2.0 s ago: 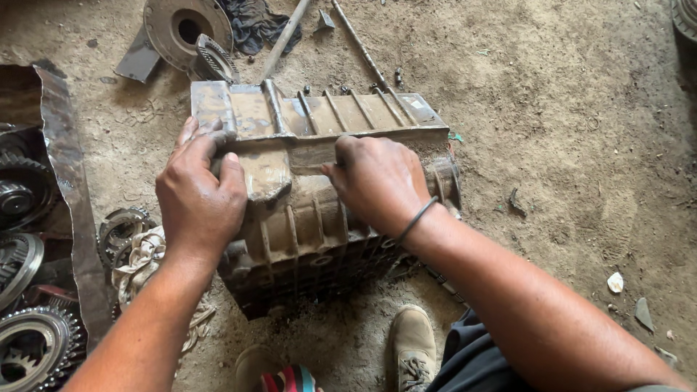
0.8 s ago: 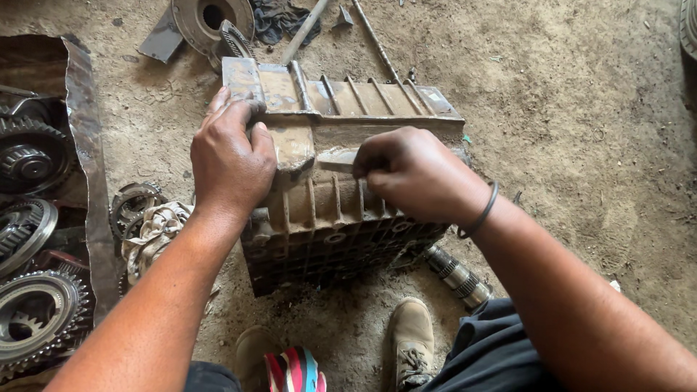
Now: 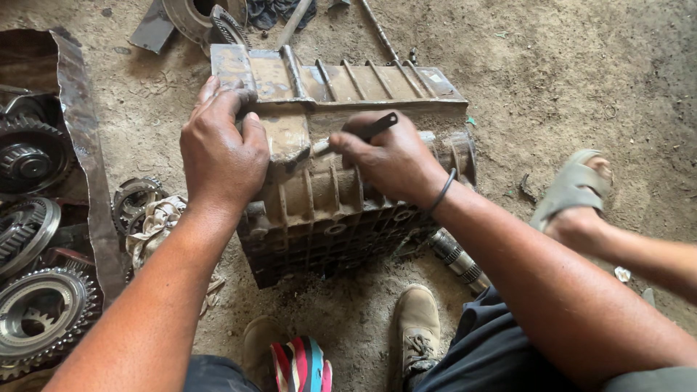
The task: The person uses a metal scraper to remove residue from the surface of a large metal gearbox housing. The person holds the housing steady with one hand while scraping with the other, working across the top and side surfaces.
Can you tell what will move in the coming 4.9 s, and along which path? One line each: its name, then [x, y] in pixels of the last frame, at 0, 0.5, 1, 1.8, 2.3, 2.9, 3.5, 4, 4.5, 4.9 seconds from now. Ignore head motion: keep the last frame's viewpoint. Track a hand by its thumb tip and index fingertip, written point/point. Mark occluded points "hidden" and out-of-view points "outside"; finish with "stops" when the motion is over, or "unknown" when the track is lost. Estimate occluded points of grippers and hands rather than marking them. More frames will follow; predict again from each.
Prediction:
thin flat metal scraper blade: [357, 134] [337, 98] [325, 116] [314, 105] [342, 118] [345, 117] [354, 142] [360, 139] [354, 144] [353, 143]
right hand: [338, 139]/[340, 153] [320, 103]/[331, 122] [319, 138]/[325, 145] [314, 142]/[317, 148] [331, 140]/[333, 144] [322, 138]/[327, 144] [339, 138]/[342, 152] stops

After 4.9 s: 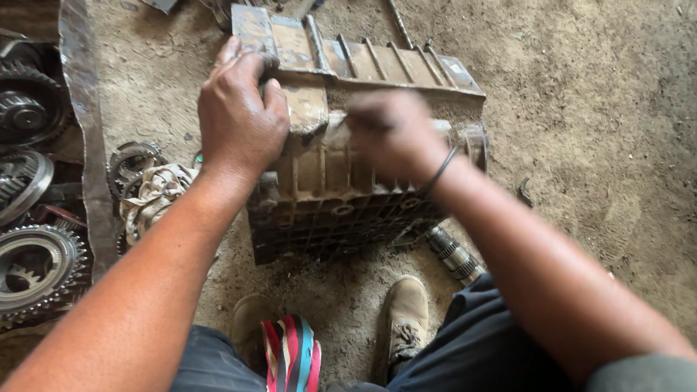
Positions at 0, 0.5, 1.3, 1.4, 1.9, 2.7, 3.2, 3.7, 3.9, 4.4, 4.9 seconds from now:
thin flat metal scraper blade: [368, 121] [368, 123] [360, 171] [368, 154] [359, 154] [368, 134] [384, 124] [358, 155] [355, 170] [374, 164] [355, 166]
right hand: [355, 119]/[357, 132] [345, 130]/[353, 146] [352, 159]/[365, 167] [353, 151]/[362, 161] [342, 133]/[341, 158] [337, 133]/[336, 148] [356, 132]/[350, 139] [341, 147]/[339, 164] [346, 145]/[358, 169] [344, 148]/[354, 163] [342, 147]/[350, 171]

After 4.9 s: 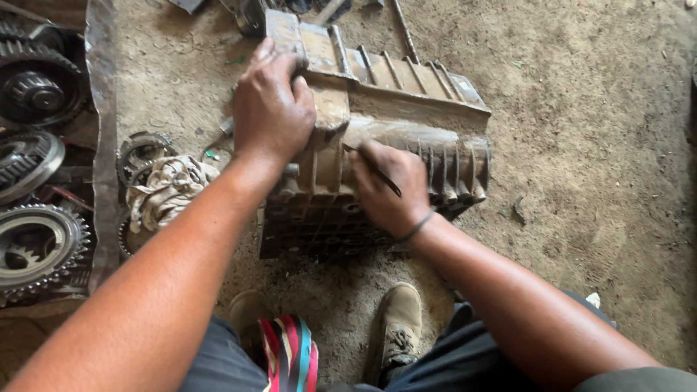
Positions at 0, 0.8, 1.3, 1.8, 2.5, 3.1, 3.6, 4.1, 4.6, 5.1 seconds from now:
thin flat metal scraper blade: [374, 169] [369, 172] [395, 157] [400, 145] [361, 195] [371, 190] [377, 187] [382, 186] [396, 199] [380, 211]
right hand: [364, 150]/[368, 174] [364, 159]/[370, 180] [365, 152]/[370, 170] [372, 142]/[375, 162] [358, 178]/[370, 192] [362, 178]/[372, 184] [361, 177]/[367, 172] [363, 168]/[366, 178] [375, 171]/[376, 188] [367, 172]/[371, 185]

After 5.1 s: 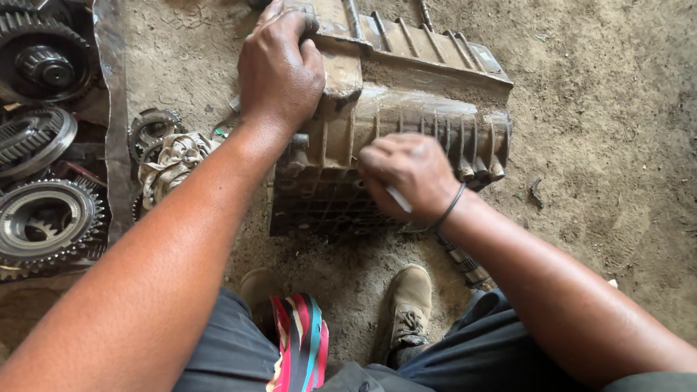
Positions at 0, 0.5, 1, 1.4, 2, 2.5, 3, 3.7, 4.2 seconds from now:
thin flat metal scraper blade: [390, 189] [396, 173] [395, 149] [386, 180] [403, 166] [383, 172] [404, 170] [412, 148] [401, 149]
right hand: [377, 149]/[381, 163] [371, 144]/[382, 160] [372, 133]/[373, 153] [373, 138]/[378, 161] [383, 134]/[373, 160] [374, 146]/[382, 158] [386, 148]/[389, 160] [383, 140]/[396, 152] [381, 129]/[397, 148]

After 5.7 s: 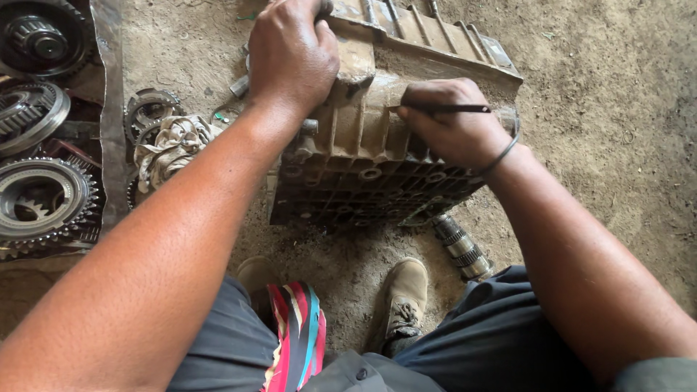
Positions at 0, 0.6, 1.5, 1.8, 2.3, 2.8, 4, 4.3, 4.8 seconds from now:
thin flat metal scraper blade: [440, 108] [422, 139] [434, 128] [444, 121] [432, 98] [432, 102] [428, 104] [434, 95] [399, 129]
right hand: [403, 109]/[405, 122] [392, 134]/[408, 147] [406, 118]/[416, 128] [401, 104]/[409, 125] [399, 101]/[395, 102] [398, 114]/[387, 122] [386, 109]/[385, 120] [396, 110]/[386, 129] [376, 115]/[380, 133]

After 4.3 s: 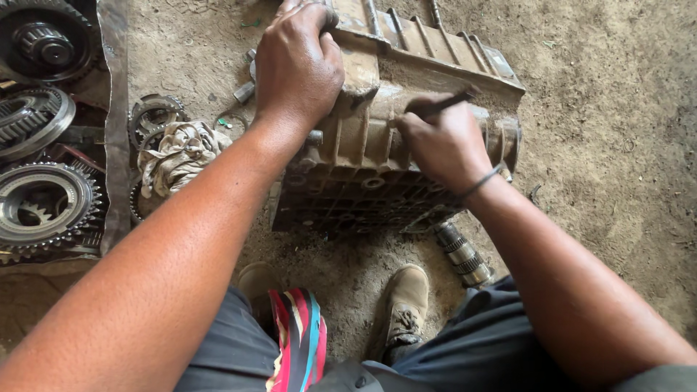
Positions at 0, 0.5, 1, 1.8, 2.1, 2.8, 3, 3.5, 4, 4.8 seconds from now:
thin flat metal scraper blade: [438, 106] [403, 138] [376, 141] [395, 141] [392, 129] [393, 155] [393, 149] [388, 159] [406, 119] [437, 57]
left hand: [313, 32]/[328, 33] [309, 32]/[328, 31] [314, 35]/[329, 33] [302, 25]/[317, 9] [299, 22]/[305, 16] [307, 23]/[307, 26] [307, 24]/[312, 35] [307, 25]/[311, 38] [302, 24]/[302, 4] [361, 79]/[362, 75]
right hand: [400, 119]/[390, 137] [381, 123]/[384, 141] [358, 122]/[364, 138] [361, 125]/[354, 146] [369, 114]/[378, 131] [366, 110]/[377, 130] [359, 109]/[373, 129] [358, 104]/[370, 131] [365, 107]/[369, 118] [390, 63]/[386, 72]

